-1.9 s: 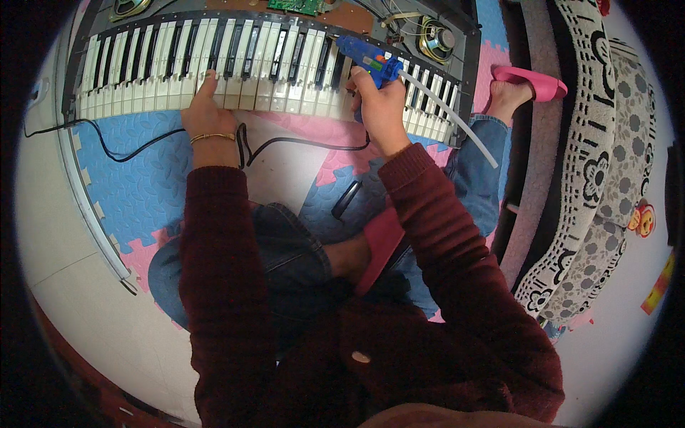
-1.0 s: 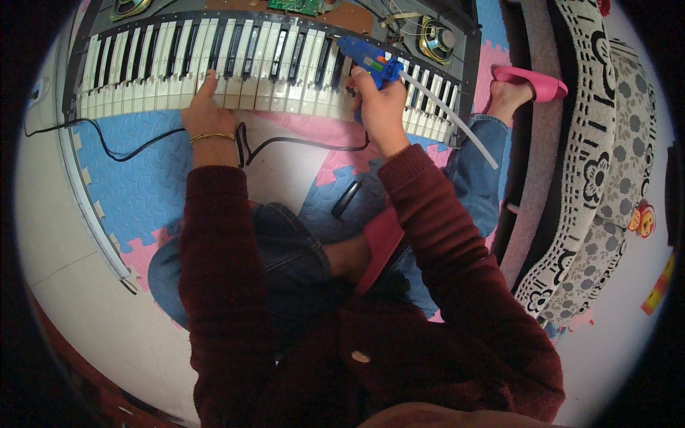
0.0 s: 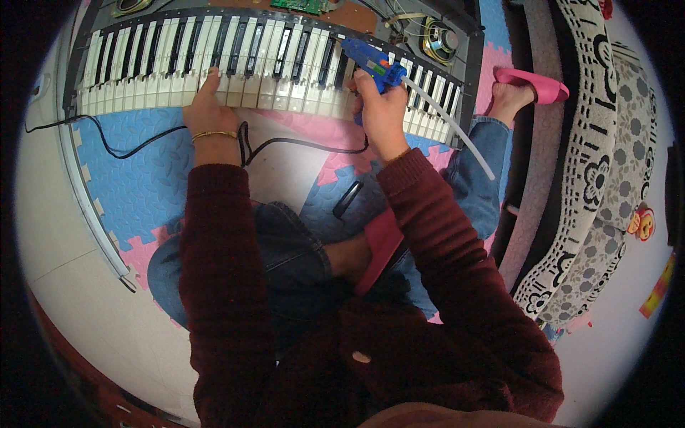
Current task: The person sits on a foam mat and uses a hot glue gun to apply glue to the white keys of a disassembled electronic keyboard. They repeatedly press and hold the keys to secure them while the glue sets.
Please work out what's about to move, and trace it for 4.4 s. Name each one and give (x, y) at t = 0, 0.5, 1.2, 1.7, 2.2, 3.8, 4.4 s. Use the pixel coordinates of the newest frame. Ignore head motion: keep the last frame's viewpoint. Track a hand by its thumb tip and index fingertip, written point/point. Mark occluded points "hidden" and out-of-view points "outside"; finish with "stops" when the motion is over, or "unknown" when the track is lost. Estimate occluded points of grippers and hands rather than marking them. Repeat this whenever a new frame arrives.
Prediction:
blue hot glue gun: (374, 60) (374, 62) (372, 58) (371, 57) (374, 58) (334, 160) (330, 163)
right hand: (358, 72)/(354, 77) (359, 73)/(355, 79) (357, 69)/(354, 78) (358, 69)/(356, 79) (358, 70)/(355, 72) (341, 158)/(324, 174) (365, 180)/(365, 180)

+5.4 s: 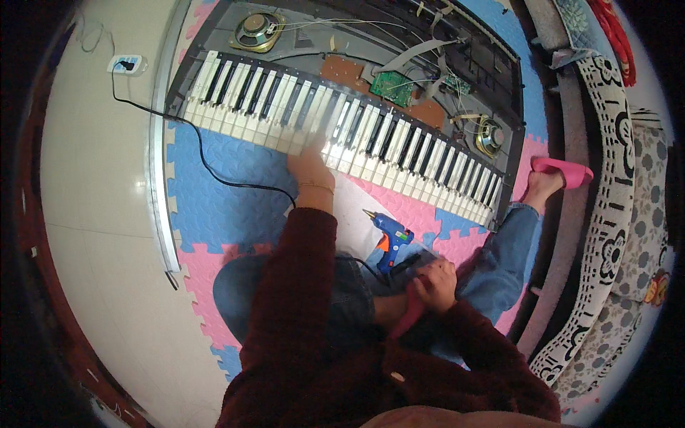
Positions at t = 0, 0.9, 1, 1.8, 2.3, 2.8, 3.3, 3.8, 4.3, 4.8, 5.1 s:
left hand: (323, 133)/(304, 124) (309, 135)/(304, 129) (307, 134)/(306, 132) (287, 134)/(285, 130) (277, 133)/(275, 129) (280, 130)/(279, 128) stops
right hand: (415, 280)/(419, 270) (411, 277)/(416, 269) (410, 277)/(414, 270) (402, 285)/(406, 276) (403, 285)/(407, 275) (420, 265)/(427, 250) (460, 183)/(465, 163) (459, 179)/(465, 158) stops

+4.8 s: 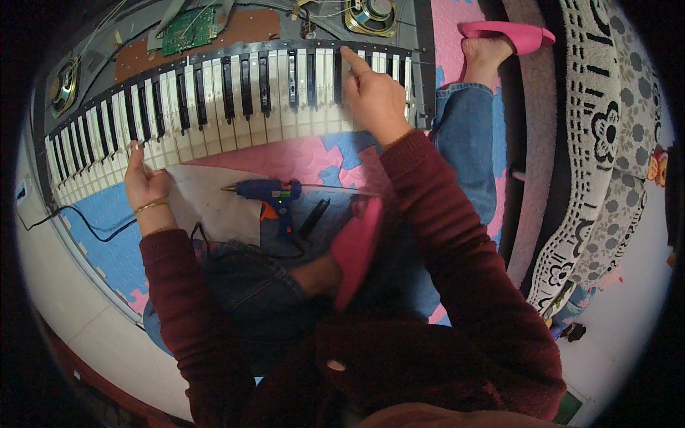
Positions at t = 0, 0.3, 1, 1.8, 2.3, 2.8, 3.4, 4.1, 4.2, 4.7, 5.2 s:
right hand: (347, 77)/(343, 51) (343, 77)/(338, 54) (350, 81)/(348, 60) (345, 113)/(343, 102) unknown

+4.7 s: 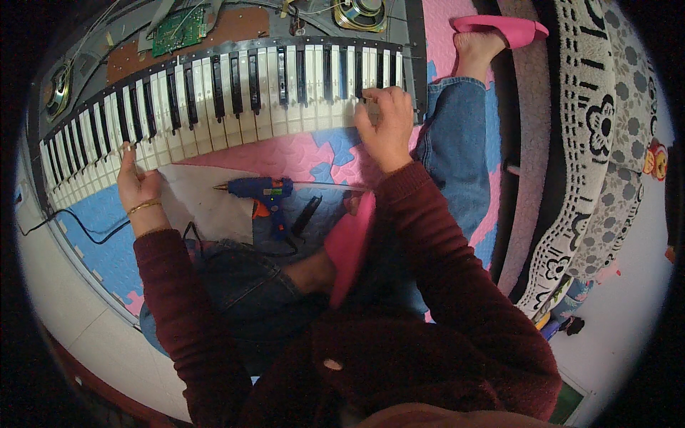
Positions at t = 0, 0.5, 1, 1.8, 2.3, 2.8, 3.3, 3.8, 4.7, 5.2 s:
right hand: (358, 108)/(363, 96) (335, 110)/(336, 100) (341, 110)/(343, 95) (339, 111)/(340, 98) (331, 110)/(335, 96) (326, 109)/(329, 98) (311, 113)/(313, 100) (307, 112)/(308, 98) (289, 113)/(290, 102) (340, 106)/(342, 93)

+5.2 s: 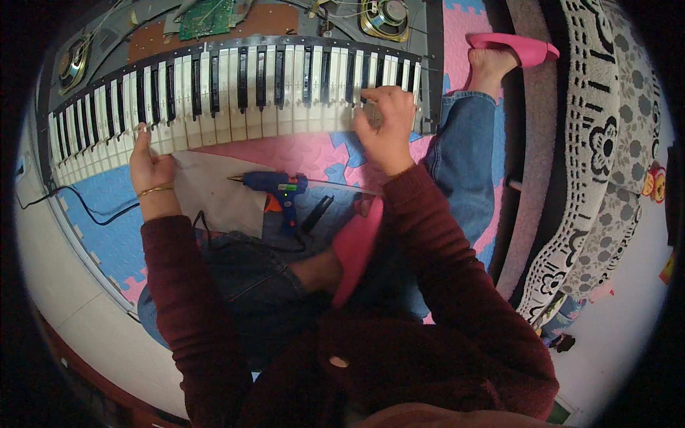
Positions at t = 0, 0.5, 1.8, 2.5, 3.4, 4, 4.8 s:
left hand: (145, 128)/(146, 122) (145, 128)/(147, 124) (151, 118)/(155, 116) (169, 120)/(156, 113) (155, 120)/(155, 114) (158, 114)/(158, 110) (169, 119)/(151, 107)
right hand: (358, 110)/(362, 97) (357, 111)/(361, 101) (293, 116)/(294, 99) (255, 111)/(254, 102) (256, 111)/(255, 101) (267, 174)/(263, 161) (345, 250)/(336, 239)

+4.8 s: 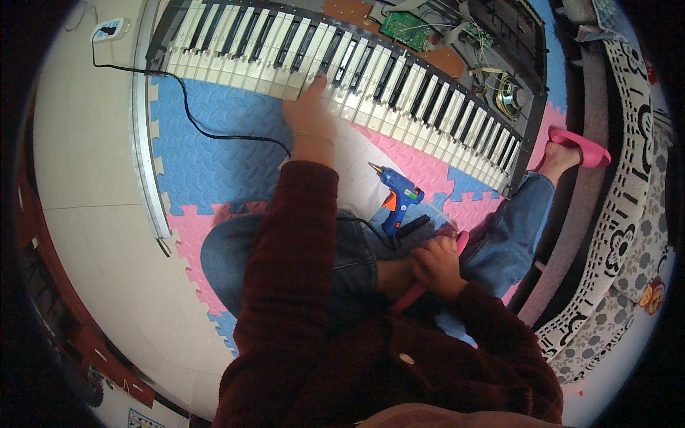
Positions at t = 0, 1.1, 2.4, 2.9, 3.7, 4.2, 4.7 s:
blue hot glue gun: (401, 187) (401, 187) (401, 187) (404, 176) (468, 296) (509, 278) (520, 208)
loose black piano key: (412, 227) (412, 227) hidden hidden hidden (446, 237) (459, 184)
left hand: (323, 84)/(310, 63) (322, 83)/(307, 71) (271, 167)/(286, 164) (356, 192)/(347, 189) (405, 210)/(401, 197) (452, 229)/(449, 224) (450, 185)/(450, 176)
right hand: (414, 264)/(414, 252) (410, 260)/(411, 248) (401, 232)/(410, 222) (395, 203)/(411, 203) (449, 306)/(452, 293) (496, 288)/(492, 274) (516, 207)/(511, 195)

